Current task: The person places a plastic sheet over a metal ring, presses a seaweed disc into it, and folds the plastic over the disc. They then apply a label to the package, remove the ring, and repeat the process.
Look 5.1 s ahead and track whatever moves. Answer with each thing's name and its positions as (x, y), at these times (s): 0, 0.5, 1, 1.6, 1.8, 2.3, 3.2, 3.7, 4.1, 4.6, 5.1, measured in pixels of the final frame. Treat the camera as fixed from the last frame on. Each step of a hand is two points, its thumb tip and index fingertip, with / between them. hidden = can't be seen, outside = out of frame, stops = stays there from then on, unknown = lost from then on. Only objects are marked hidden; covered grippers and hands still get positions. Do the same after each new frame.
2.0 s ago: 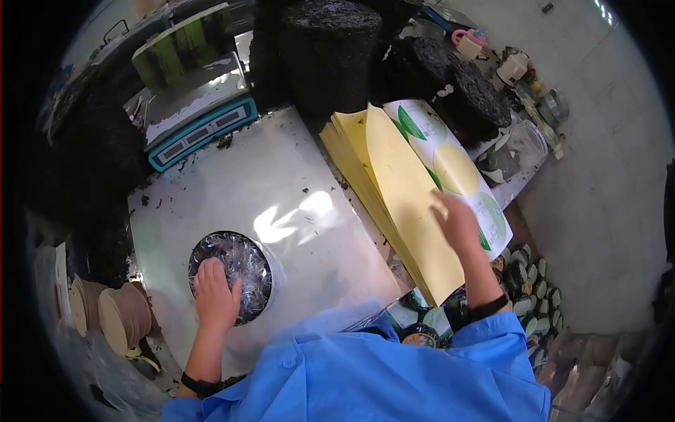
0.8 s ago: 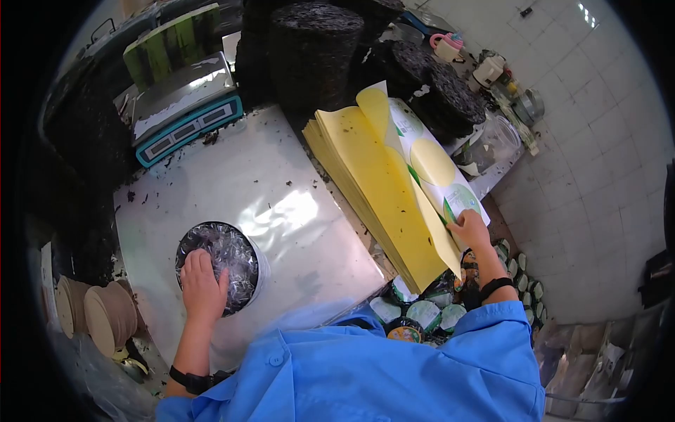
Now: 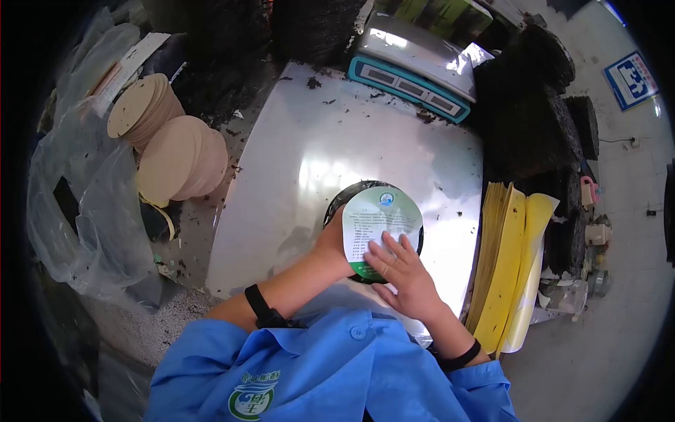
metal ring: (373, 231) (373, 231) (368, 234) (472, 337) (537, 327) (440, 260) (380, 224) (378, 205) stops
plastic-wrapped seaweed disc: (373, 231) (373, 231) (367, 234) (367, 245) hidden hidden hidden hidden hidden hidden hidden
round green and white label: (382, 230) (363, 232) (366, 232) (372, 243) hidden hidden hidden hidden hidden hidden hidden
clear plastic sheet: hidden hidden hidden hidden (356, 221) (356, 221) (375, 234) (379, 201) (376, 196) stops
dark seaweed disc: hidden hidden hidden hidden hidden hidden hidden (562, 121) (562, 121) (560, 113) (555, 136)
brown cardboard disc: hidden hidden hidden hidden hidden hidden hidden hidden (264, 30) (264, 30) (178, 156)
left hand: (378, 227)/(388, 216) (344, 283)/(347, 239) (335, 266)/(320, 200) (370, 242)/(380, 220) (390, 326)/(404, 297) (343, 291)/(350, 277) (395, 240)/(385, 244) (354, 260)/(368, 237) unknown
right hand: (377, 282)/(366, 253) (351, 240)/(363, 193) (334, 251)/(334, 208) (400, 292)/(392, 247) (459, 289)/(454, 260) (433, 298)/(431, 291) (377, 275)/(377, 275) (442, 288)/(451, 257) (558, 140)/(567, 123) (571, 136)/(571, 121) (583, 193)/(582, 175)

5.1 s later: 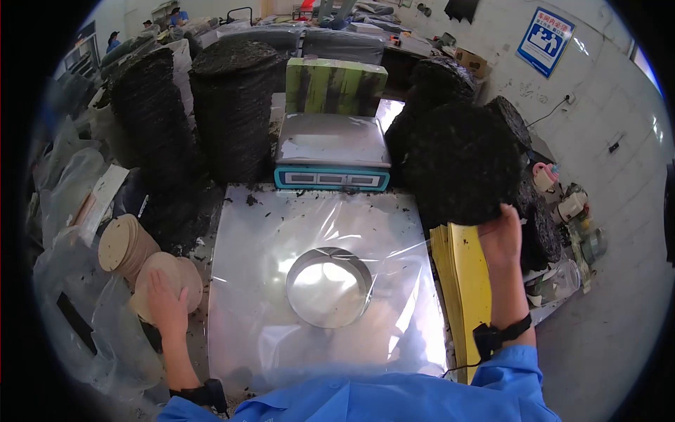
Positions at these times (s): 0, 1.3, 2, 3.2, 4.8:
dark seaweed disc: (462, 165) (372, 275) (354, 277) (395, 261) (341, 143)
brown cardboard disc: (161, 286) (158, 296) (157, 267) (332, 284) (332, 284)
left hand: (183, 291)/(158, 268) (136, 278)/(132, 279) (173, 287)/(169, 279) (320, 276)/(311, 255) unknown
right hand: (503, 204)/(496, 187) (427, 309)/(417, 285) (415, 306)/(403, 283) (427, 304)/(422, 277) unknown

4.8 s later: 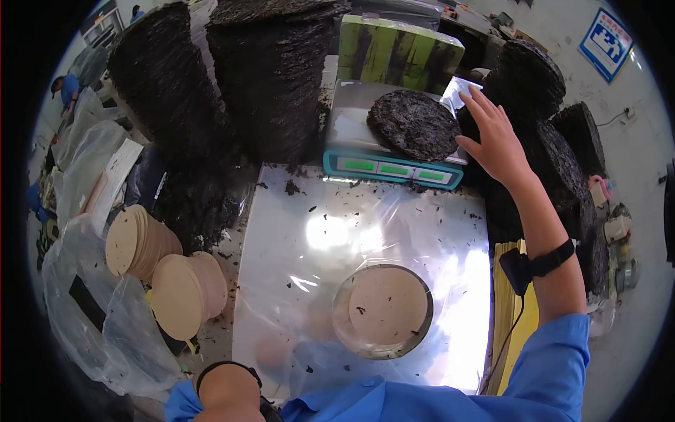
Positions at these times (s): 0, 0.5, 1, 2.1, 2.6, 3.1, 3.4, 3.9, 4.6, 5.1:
dark seaweed disc: (413, 126) (413, 126) (413, 126) (413, 126) (406, 127) (383, 311) (384, 312) (379, 309) (384, 314) (388, 339)
thin dark seaweed piece: hidden hidden (418, 100) (383, 308) (382, 311) hidden hidden hidden hidden hidden

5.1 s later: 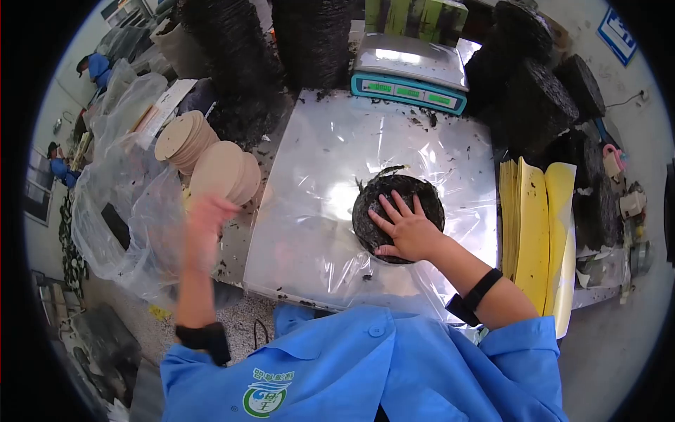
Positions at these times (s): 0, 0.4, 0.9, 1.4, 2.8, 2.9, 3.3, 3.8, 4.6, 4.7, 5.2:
round green and white label: hidden hidden hidden hidden hidden hidden hidden (572, 200) (562, 194) (561, 196) (547, 158)
clear plastic sheet: (382, 216) (404, 220) (414, 232) (409, 224) (391, 225) (391, 224) (391, 221) (396, 225) stops
dark seaweed disc: (398, 218) (398, 234) (391, 227) stops
left hand: (254, 225)/(256, 208) (388, 237)/(397, 193) (391, 234)/(396, 217) (389, 246)/(403, 212) (389, 231)/(384, 203) (391, 233)/(386, 207) (396, 238)/(391, 210) (392, 239)/(388, 209) (392, 243)/(387, 209) (393, 241)/(388, 209) (396, 235)/(389, 206)
right hand: (374, 252)/(372, 211) (378, 269)/(373, 238) (468, 261)/(477, 236) (395, 287)/(391, 259) (404, 212)/(396, 191) (399, 220)/(388, 200) (414, 247)/(410, 224) (552, 273)/(553, 260) (553, 202)/(559, 205) (559, 201)/(563, 205) (535, 237)/(541, 225)

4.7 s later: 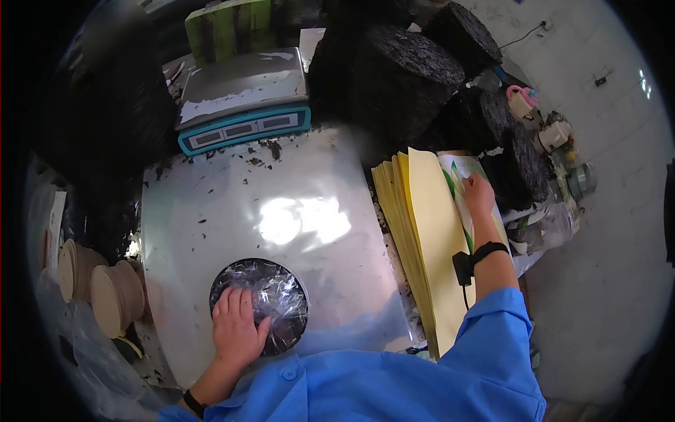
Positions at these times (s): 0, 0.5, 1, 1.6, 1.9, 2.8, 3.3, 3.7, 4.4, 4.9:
metal ring: (259, 307) (259, 307) (259, 307) (259, 307) (259, 302) (393, 289) (328, 250) (259, 280) (251, 258) (251, 258)
round green and white label: (464, 176) (364, 259) (237, 318) (232, 315) (233, 311) hidden hidden hidden hidden hidden
clear plastic sheet: hidden hidden hidden hidden hidden (248, 304) (264, 284) (268, 276) (268, 250) (268, 250)
left hand: (267, 320)/(246, 291) (264, 317)/(244, 291) (262, 320)/(247, 290) (248, 356)/(230, 323) (247, 343)/(208, 291) (267, 364)/(267, 340) (253, 314)/(253, 312) (230, 339)/(222, 335) (182, 306)/(146, 267) (124, 309)/(100, 294)
right hand: (463, 180)/(470, 182) (403, 321)/(404, 313) (241, 322)/(236, 272) (231, 331)/(216, 292) (238, 345)/(213, 312) (357, 325)/(364, 306) (324, 323)/(326, 314) (275, 345)/(271, 337) (384, 137)/(404, 68) (412, 83)/(416, 52)

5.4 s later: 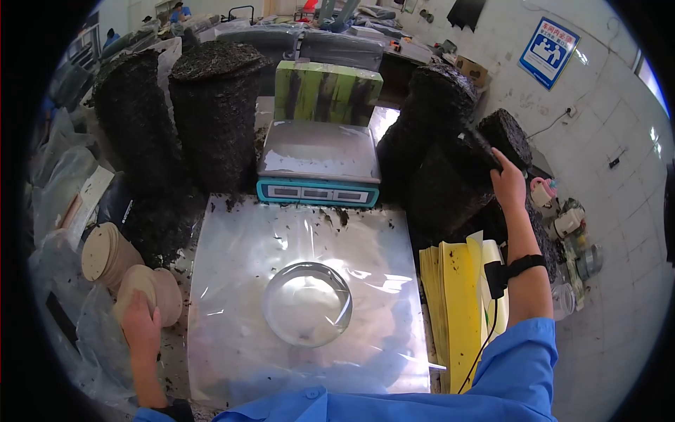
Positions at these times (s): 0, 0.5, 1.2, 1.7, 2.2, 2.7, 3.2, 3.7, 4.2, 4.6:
dark seaweed disc: (480, 147) (429, 190) (363, 218) (337, 235) (320, 252) (326, 262) (389, 226) (330, 267) (324, 274) (335, 283)
brown cardboard disc: (137, 294) (139, 302) (139, 302) (132, 311) (134, 309) (138, 305) (261, 297) hidden hidden hidden
left hand: (153, 313)/(139, 293) (200, 305)/(204, 291) (161, 335)/(133, 299) (151, 319)/(126, 277) (160, 323)/(138, 279) (164, 324)/(138, 275) (269, 322)/(278, 301) (356, 319)/(356, 310) (342, 320)/(338, 317) (340, 322)/(334, 311)
right hand: (495, 172)/(495, 149) (469, 230)/(458, 212) (407, 254)/(389, 235) (385, 277)/(363, 255) (375, 294)/(355, 265) (382, 302)/(360, 272) (422, 282)/(418, 256) (366, 319)/(356, 295) (348, 331)/(338, 306) (377, 331)/(364, 307)

